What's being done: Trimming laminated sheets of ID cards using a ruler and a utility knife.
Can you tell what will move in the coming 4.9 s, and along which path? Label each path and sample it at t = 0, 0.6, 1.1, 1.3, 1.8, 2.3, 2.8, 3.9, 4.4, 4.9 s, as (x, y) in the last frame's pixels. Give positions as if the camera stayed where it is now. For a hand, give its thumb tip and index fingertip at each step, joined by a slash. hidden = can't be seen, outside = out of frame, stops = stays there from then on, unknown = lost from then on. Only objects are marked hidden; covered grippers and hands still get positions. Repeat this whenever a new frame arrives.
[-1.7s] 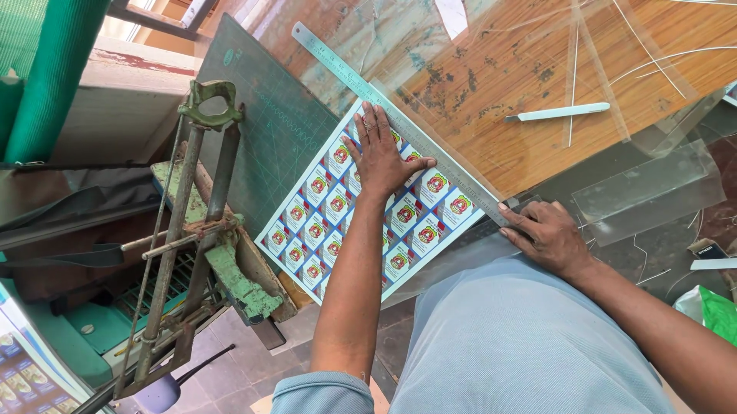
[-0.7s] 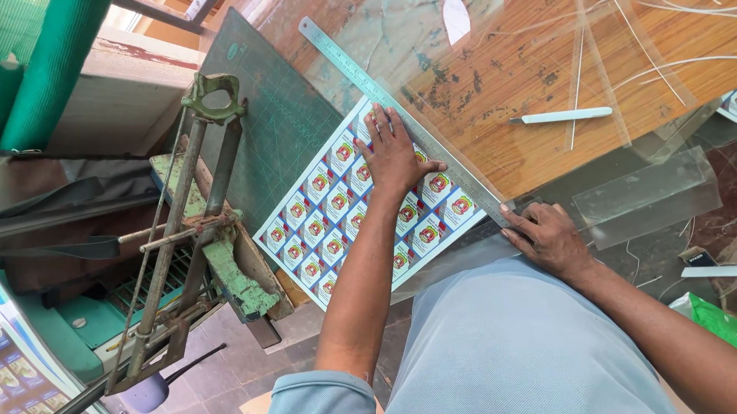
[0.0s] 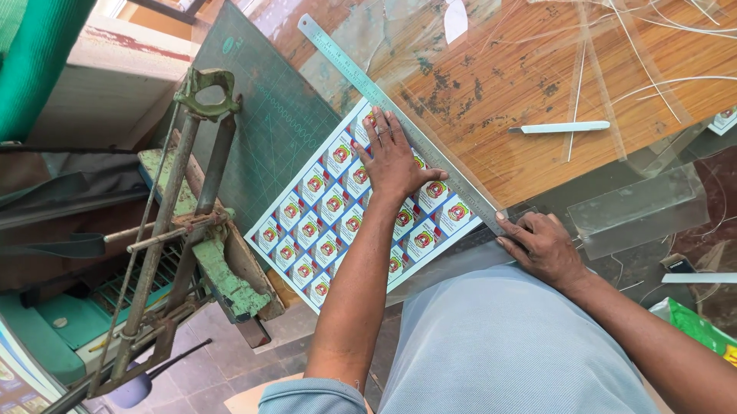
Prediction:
steel ruler: (409, 129) (420, 142) (426, 148) (428, 156) (435, 169) (432, 162) (444, 159) (455, 162) (449, 157) (385, 124)
white utility knife: (562, 128) (550, 146) (456, 127) (414, 107) (404, 103) (410, 110) (444, 159) (492, 248) (505, 253) (488, 176)
laminated sheet of white ID cards with red emblems: (358, 212) (348, 212) (340, 222) (340, 224) (334, 223) (335, 221) (342, 223) (337, 217) (340, 219) (328, 223)
left hand: (449, 179)/(387, 114) (448, 188)/(388, 116) (447, 197)/(391, 123) (443, 201)/(393, 127) (441, 204)/(396, 129) (444, 202)/(396, 126) (449, 201)/(401, 122) (450, 196)/(404, 117) (449, 195)/(400, 120) (293, 278)/(264, 291)
right hand: (501, 246)/(495, 218) (555, 155)/(558, 139) (458, 137)/(455, 116) (417, 126)/(408, 98) (403, 127)/(395, 101) (420, 141)/(408, 117) (455, 198)/(445, 170) (501, 275)/(488, 248) (516, 276)/(503, 249) (439, 222)/(453, 197)

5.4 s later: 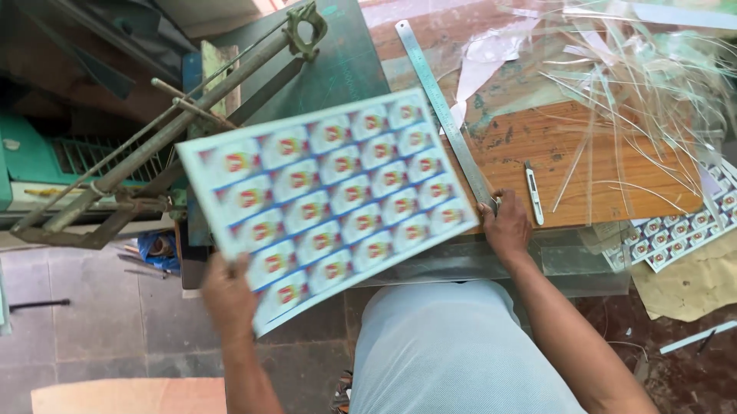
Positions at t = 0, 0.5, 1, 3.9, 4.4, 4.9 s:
steel ruler: (447, 121) (521, 77) stops
laminated sheet of white ID cards with red emblems: (340, 201) (350, 169) (595, 187) hidden hidden hidden
left hand: (243, 256)/(238, 262) (216, 243)/(216, 225) (457, 123)/(452, 121) outside outside unknown
right hand: (480, 205)/(499, 194) (535, 181)/(533, 163) outside unknown

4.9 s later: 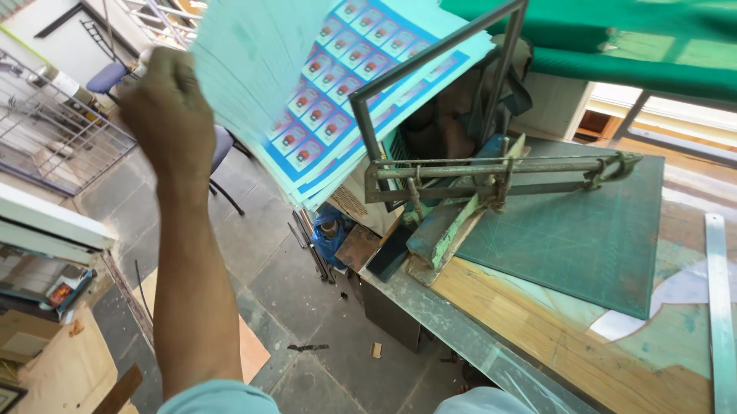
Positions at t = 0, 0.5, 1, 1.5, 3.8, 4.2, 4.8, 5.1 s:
laminated sheet of dark blue ID cards: (253, 58) (506, 182) (528, 251) (524, 248) (491, 192) (612, 317) (682, 390) (682, 390)
white backing paper sheet: hidden hidden (583, 393) (612, 272) hidden hidden outside outside
left hand: (183, 64)/(191, 78) (649, 261)/(632, 261) (660, 319)/(613, 260) (621, 287)/(609, 283) (455, 220)/(442, 205) (622, 399)/(630, 368) outside outside

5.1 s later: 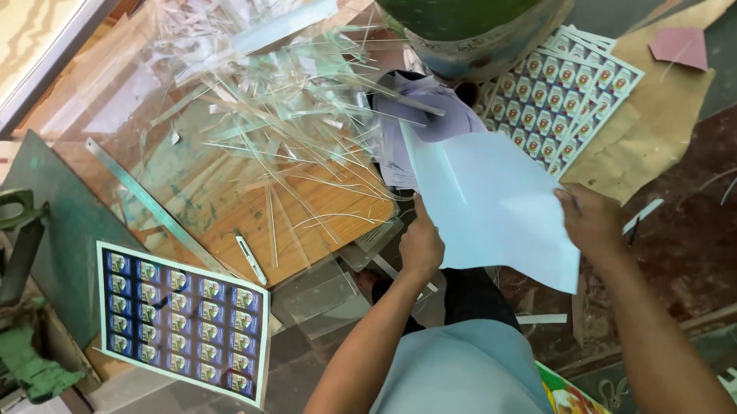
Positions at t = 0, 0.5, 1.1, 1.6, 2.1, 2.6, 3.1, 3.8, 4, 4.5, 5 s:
steel ruler: (161, 216) (161, 216) (161, 216) (161, 216) (130, 220) (159, 220) (130, 219) (231, 207) (182, 218) (141, 233) (149, 231)
laminated sheet of dark blue ID cards: (180, 322) (180, 322) (176, 299) (101, 354) (17, 363) (26, 342) (84, 315) (148, 278) (119, 296) (94, 323) (74, 326)
white backing paper sheet: (495, 207) (458, 149) (458, 149) (458, 149) hidden hidden hidden hidden hidden hidden hidden
left hand: (434, 229)/(413, 194) (472, 205)/(437, 172) (198, 357)/(177, 362) (128, 392)/(149, 372) (57, 386)/(73, 379) (123, 385)/(129, 383) (123, 356)/(145, 348) (130, 339)/(140, 331) (101, 368)/(99, 360) outside (140, 290)/(109, 267)
right hand: (557, 191)/(561, 185) (500, 141)/(515, 114) (423, 272)/(427, 265) (218, 348)/(241, 320) (217, 329)/(223, 308) (230, 303)/(239, 294) (182, 314)/(204, 294) (251, 296)/(267, 288) (232, 309)/(247, 292) (203, 324)/(204, 297) (211, 317)/(212, 291)

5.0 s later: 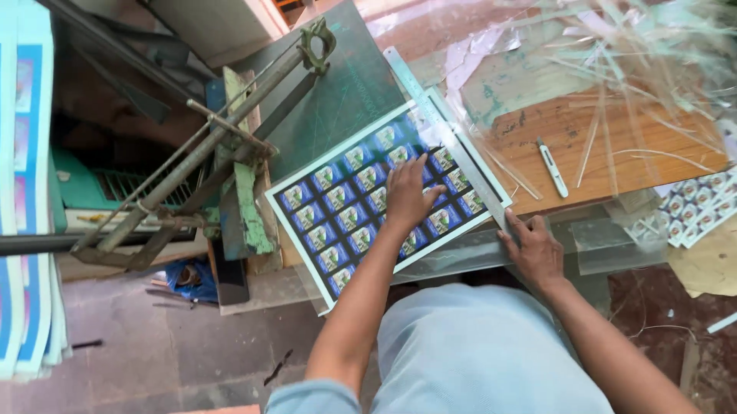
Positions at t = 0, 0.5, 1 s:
steel ruler: (449, 140) (445, 146) (440, 155)
left hand: (442, 188)/(420, 156) (468, 167)/(435, 117) (469, 167)/(436, 113)
right hand: (500, 237)/(506, 213) (512, 238)/(515, 217) (516, 242)/(520, 219)

